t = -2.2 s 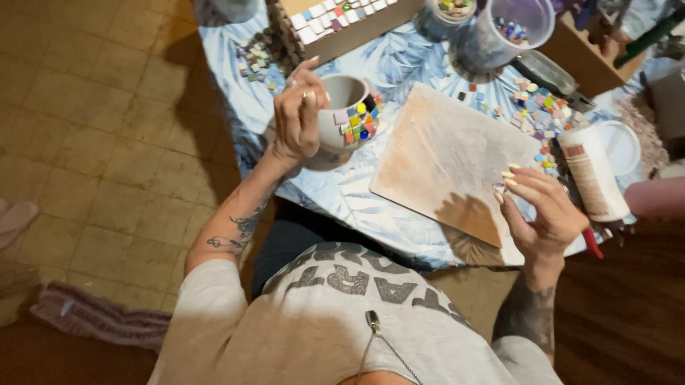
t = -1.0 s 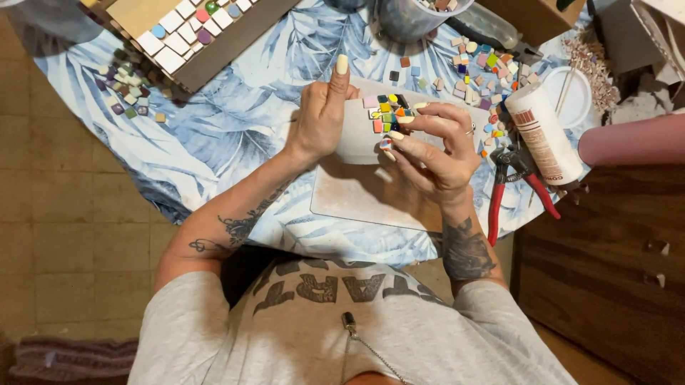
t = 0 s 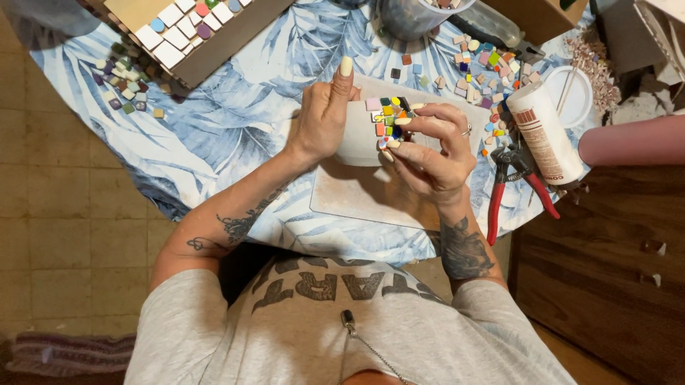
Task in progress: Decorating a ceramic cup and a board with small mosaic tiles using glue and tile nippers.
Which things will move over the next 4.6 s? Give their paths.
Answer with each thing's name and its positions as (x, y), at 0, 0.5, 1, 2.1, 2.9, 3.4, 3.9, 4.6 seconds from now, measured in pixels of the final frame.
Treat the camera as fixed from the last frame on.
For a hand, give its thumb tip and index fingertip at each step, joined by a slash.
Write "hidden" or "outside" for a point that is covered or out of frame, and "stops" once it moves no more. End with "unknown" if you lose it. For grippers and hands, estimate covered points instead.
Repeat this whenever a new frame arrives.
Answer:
right hand: (387, 151)/(394, 146) (385, 152)/(391, 146) (383, 150)/(389, 146) (386, 184)/(379, 151) (387, 176)/(378, 152) (387, 172)/(377, 153) (388, 169)/(379, 152) (387, 166)/(380, 153)

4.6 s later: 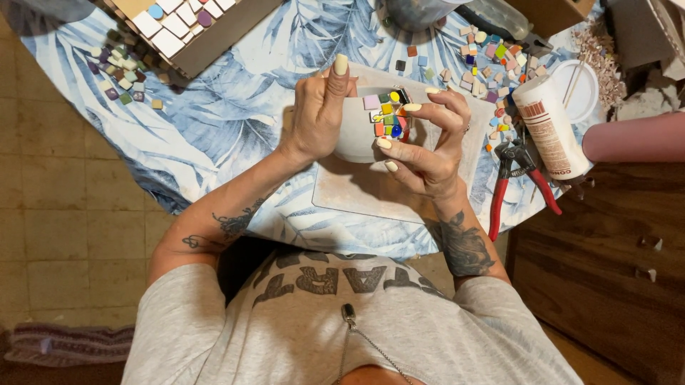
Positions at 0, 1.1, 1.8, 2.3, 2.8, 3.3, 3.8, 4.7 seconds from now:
white tile with red and blue pattern: hidden hidden (375, 144) (354, 145) (366, 151) (366, 149) (366, 146) (358, 143)
left hand: (340, 63)/(341, 118) (342, 64)/(346, 113) (340, 66)/(346, 111) (326, 61)/(338, 111) (338, 70)/(347, 115) (339, 70)/(343, 116) (338, 67)/(343, 112) (327, 56)/(346, 114)
right hand: (389, 159)/(383, 145) (389, 156)/(383, 145) (478, 141)/(483, 93) (509, 96)/(486, 99) (381, 192)/(374, 162) (375, 191)/(367, 154) (414, 191)/(408, 149) (496, 131)/(488, 79)

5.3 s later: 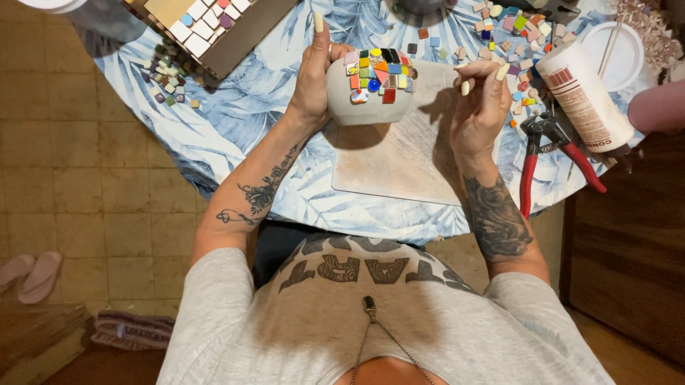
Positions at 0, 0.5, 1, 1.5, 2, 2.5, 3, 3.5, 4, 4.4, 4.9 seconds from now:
round grey ceramic cup with mosaic tiles: (370, 87) (371, 93) (371, 101) (367, 100) (320, 105) (244, 119) (227, 166) (245, 128) (267, 107) (272, 97) (267, 98)
white tile with red and blue pattern: (360, 96) (360, 107) (357, 118) (358, 120) hidden hidden hidden hidden hidden hidden hidden
left hand: (322, 26)/(350, 82) (322, 29)/(352, 84) (324, 36)/(348, 91) (329, 30)/(351, 87) (272, 12)/(314, 91) (149, 80)/(219, 127) (108, 131)/(183, 175) (154, 131)/(220, 145) (214, 128)/(245, 131) (262, 138)/(260, 125) (261, 131)/(248, 128)
right hand: (498, 74)/(466, 74) (475, 68)/(474, 54) (470, 68)/(465, 62) (567, 59)/(561, 66) (563, 126)/(556, 132) (543, 123)/(543, 127) (553, 141)/(539, 150) (552, 141)/(541, 140) (559, 144)/(557, 154) (587, 153)/(579, 153) (555, 146)/(570, 146)

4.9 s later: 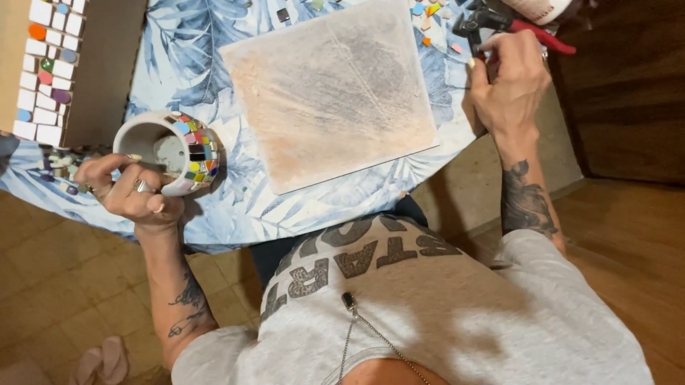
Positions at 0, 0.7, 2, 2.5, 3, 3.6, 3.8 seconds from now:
left hand: (154, 205)/(155, 198) (299, 211)/(298, 214) (311, 203)/(303, 167) (303, 201)/(298, 175) (281, 221)/(275, 212) (101, 210)/(147, 189) (46, 199)/(140, 182)
right hand: (475, 58)/(488, 52) (426, 51)/(425, 51) (446, 32)/(452, 23) outside outside (417, 53)/(417, 45) (427, 66)/(426, 57)

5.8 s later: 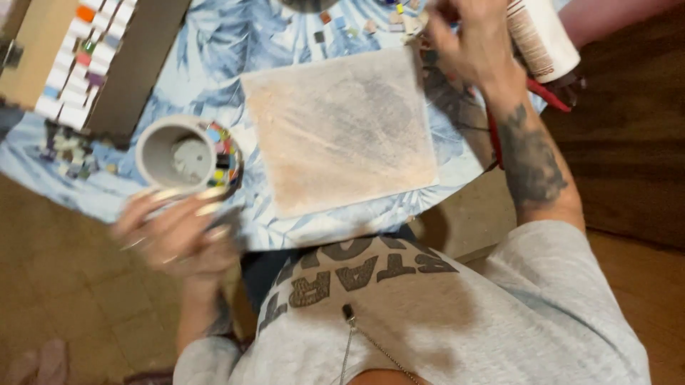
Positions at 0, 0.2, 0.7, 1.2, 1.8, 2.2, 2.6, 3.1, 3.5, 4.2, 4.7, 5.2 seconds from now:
small orange mosaic tile: hidden (350, 142) (329, 194) hidden hidden hidden hidden hidden hidden (384, 191) (376, 196) (367, 196)
left hand: (222, 222)/(214, 207) (327, 182)/(309, 156) (328, 198)/(326, 185) (328, 202)/(328, 189) (357, 236)/(349, 197) (358, 237)/(350, 194) (357, 240)/(349, 196) (359, 243)/(350, 197) (359, 243)/(351, 196) (370, 201)/(386, 181) (374, 206)/(373, 200) (365, 204)/(363, 199)
right hand: (420, 35)/(416, 40) (355, 133)/(355, 128) (336, 184)/(342, 178) (326, 190)/(337, 202) (352, 156)/(361, 158) (359, 158)/(371, 162) (288, 118)/(302, 122) (396, 174)/(400, 174) (339, 151)/(345, 147) (390, 190)/(385, 199) (381, 179)/(385, 196) (373, 183)/(377, 200)

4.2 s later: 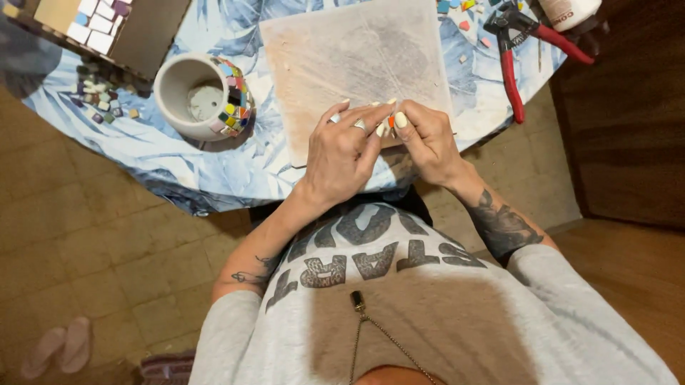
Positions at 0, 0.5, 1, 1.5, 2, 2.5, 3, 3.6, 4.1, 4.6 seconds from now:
small orange mosaic tile: (392, 121) (383, 125) (375, 125) hidden hidden hidden hidden hidden (397, 119) (388, 125)
left hand: (378, 131)/(394, 109) (381, 135)/(380, 127) (371, 129)/(369, 123) (374, 176)/(365, 135) (370, 188)/(367, 135) (372, 188)/(367, 133) (368, 191)/(364, 138) (372, 196)/(365, 137) (395, 141)/(387, 121) (380, 136)/(385, 123)
right hand: (397, 117)/(392, 132) (388, 106)/(393, 129) (380, 114)/(385, 136) (410, 134)/(417, 128) (302, 57)/(310, 57) (334, 83)/(346, 85) (417, 130)/(425, 128) (434, 127)/(438, 125) (401, 114)/(405, 142) (397, 114)/(400, 142)

